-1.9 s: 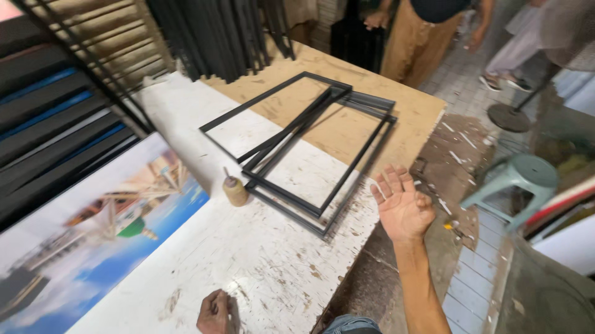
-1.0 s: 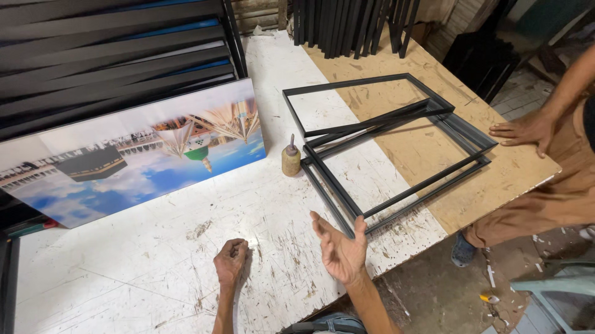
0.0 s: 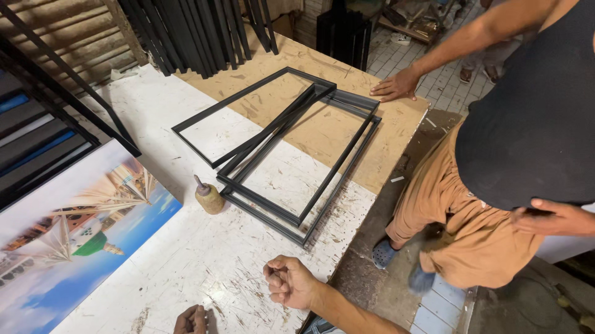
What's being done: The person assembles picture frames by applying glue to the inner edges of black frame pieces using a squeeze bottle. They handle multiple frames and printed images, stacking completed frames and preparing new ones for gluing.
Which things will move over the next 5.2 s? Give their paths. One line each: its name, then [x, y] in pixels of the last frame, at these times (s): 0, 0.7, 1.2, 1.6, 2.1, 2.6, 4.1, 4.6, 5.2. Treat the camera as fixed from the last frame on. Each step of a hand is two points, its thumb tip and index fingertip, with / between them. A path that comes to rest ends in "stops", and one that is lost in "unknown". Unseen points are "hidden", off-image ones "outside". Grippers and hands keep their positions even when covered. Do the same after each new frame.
yellowish glue squeeze bottle: [209, 199] [209, 199] [209, 199] [194, 214] [323, 195] [417, 169] [395, 49] [364, 37] [315, 40]
black rectangular picture frame: [253, 113] [253, 113] [253, 113] [253, 113] [253, 113] [253, 113] [305, 136] [315, 119] [303, 150]
left hand: [200, 293]/[194, 296] [199, 304]/[196, 302] [198, 307]/[193, 306] [186, 307]/[183, 306] [211, 281]/[207, 281] [284, 176]/[274, 174] [343, 136]/[334, 141] [318, 86]/[312, 95] [339, 140]/[336, 143]
right hand: [272, 263]/[271, 272] [248, 239]/[242, 247] [219, 194]/[187, 220] [203, 200]/[177, 216] [335, 188]/[308, 194] [434, 164]/[409, 164] [401, 39]/[385, 53] [368, 28]/[354, 40] [315, 32]/[306, 46]

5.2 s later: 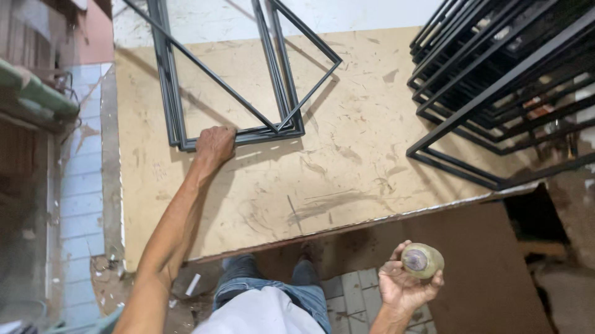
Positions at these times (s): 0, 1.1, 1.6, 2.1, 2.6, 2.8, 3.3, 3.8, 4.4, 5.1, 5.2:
yellowish glue squeeze bottle: [422, 261] [412, 247] [425, 274] outside [380, 286] outside outside outside outside outside outside
black rectangular picture frame: [228, 42] [258, 85] [228, 131] [261, 183] [274, 215] [304, 275] outside outside outside outside outside
bunch of black picture frames: [226, 65] [244, 117] [241, 122] [275, 137] [287, 159] [321, 210] outside outside [342, 330] outside outside
left hand: [231, 140]/[232, 136] [289, 161]/[297, 157] [311, 238]/[302, 187] [328, 259]/[327, 192] [377, 253]/[349, 234] [400, 306]/[386, 289] outside outside outside outside outside
right hand: [438, 273]/[422, 245] [433, 258]/[409, 234] [442, 284]/[424, 259] outside [400, 296]/[380, 263] outside/[413, 321] outside outside outside outside outside

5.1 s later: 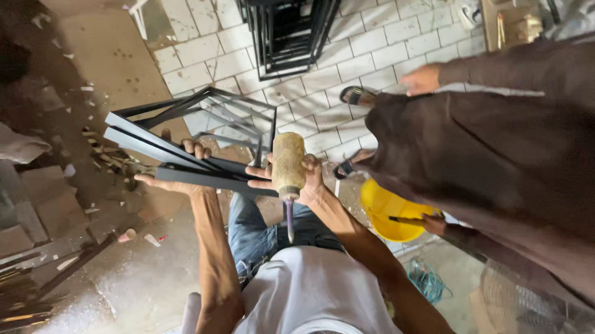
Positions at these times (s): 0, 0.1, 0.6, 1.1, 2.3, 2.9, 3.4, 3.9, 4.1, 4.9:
yellowish glue squeeze bottle: [288, 165] [283, 182] [343, 235] [392, 246] [494, 102] [473, 111] [449, 94] [336, 61] [275, 56] outside
black rectangular picture frame: [218, 162] [223, 166] [227, 227] [179, 256] [317, 105] [328, 29] [320, 65] [212, 155] outside outside
bunch of black picture frames: [195, 139] [203, 138] [218, 163] [145, 217] [275, 123] [286, 51] [289, 43] [289, 43] [289, 43] hidden
left hand: [135, 181]/[167, 131] [146, 186]/[180, 140] [181, 208]/[180, 177] [114, 276]/[113, 235] [275, 104]/[276, 96] [282, 5]/[298, 2] [295, 61]/[303, 62] [184, 103]/[171, 97] [74, 221]/[40, 192] outside
right hand: [303, 169]/[270, 161] [304, 184]/[269, 173] [364, 246]/[328, 218] [404, 260]/[389, 227] [512, 103]/[487, 96] [489, 107]/[463, 106] [466, 90]/[438, 87] [353, 53]/[325, 53] [287, 47]/[256, 46] outside

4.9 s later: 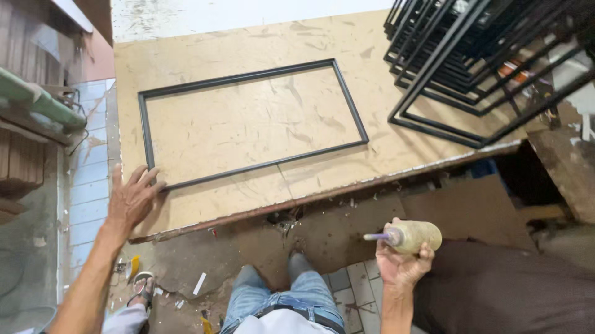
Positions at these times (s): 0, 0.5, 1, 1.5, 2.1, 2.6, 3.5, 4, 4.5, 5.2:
yellowish glue squeeze bottle: [412, 237] [399, 81] [202, 97] [194, 121] [192, 153] [193, 107] [301, 71] [348, 69] [377, 157] [160, 167]
black rectangular picture frame: [253, 124] [247, 111] [239, 132] stops
left hand: [168, 193]/[171, 183] [218, 176]/[212, 168] [195, 189]/[158, 195] [206, 186]/[167, 197] [203, 191]/[167, 202] [205, 198]/[169, 207] [191, 203]/[150, 211] [180, 207]/[138, 217] [179, 214]/[143, 224] [205, 201]/[150, 207]
right hand: [424, 246]/[411, 222] [387, 105]/[409, 59] [210, 118]/[200, 81] [201, 131]/[197, 119] [202, 168]/[195, 144] [197, 120]/[195, 99] [293, 80]/[303, 65] [341, 78]/[353, 56] [372, 164]/[379, 144] [169, 181]/[164, 155]

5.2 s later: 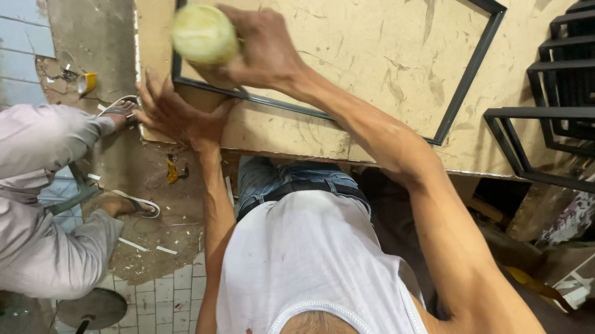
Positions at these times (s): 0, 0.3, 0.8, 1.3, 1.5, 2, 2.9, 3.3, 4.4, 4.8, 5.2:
yellowish glue squeeze bottle: [206, 42] [164, 22] [436, 116] [447, 134] [443, 119] [370, 65] [325, 49] [323, 43] hidden hidden hidden
black rectangular picture frame: [330, 42] [330, 42] [330, 42] [361, 0] outside outside outside outside hidden hidden hidden
left hand: [238, 95]/[165, 75] [244, 92]/[168, 73] [243, 98]/[199, 68] [284, 68]/[276, 60] [329, 6]/outside [258, 84]/[249, 75] [230, 116]/[222, 108] [222, 170]/[213, 168] outside outside outside
right hand: [210, 63]/[211, 13] [169, 43]/outside [429, 120]/[433, 111] [464, 139]/[458, 124] [455, 123]/[448, 107] [386, 58]/[354, 56] [336, 47]/[293, 51] [263, 111]/[247, 136] outside/[176, 333] outside outside

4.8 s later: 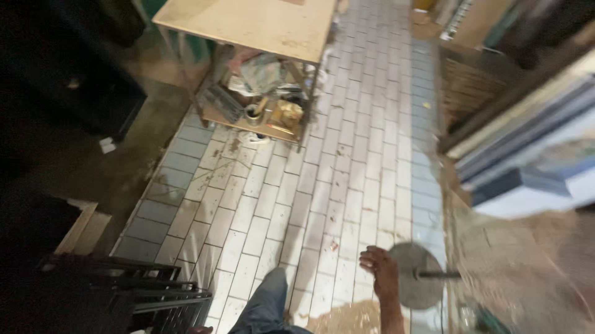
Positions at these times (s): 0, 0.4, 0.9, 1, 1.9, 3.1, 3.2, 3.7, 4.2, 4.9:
left hand: [230, 297]/[225, 313] [257, 225]/[258, 228] [291, 179]/[291, 181] [290, 171]/[291, 173] [215, 142]/[214, 144] outside outside outside unknown
right hand: [377, 251]/[368, 249] [336, 186]/[330, 189] [330, 112]/[326, 115] [323, 88]/[318, 90] outside outside outside unknown

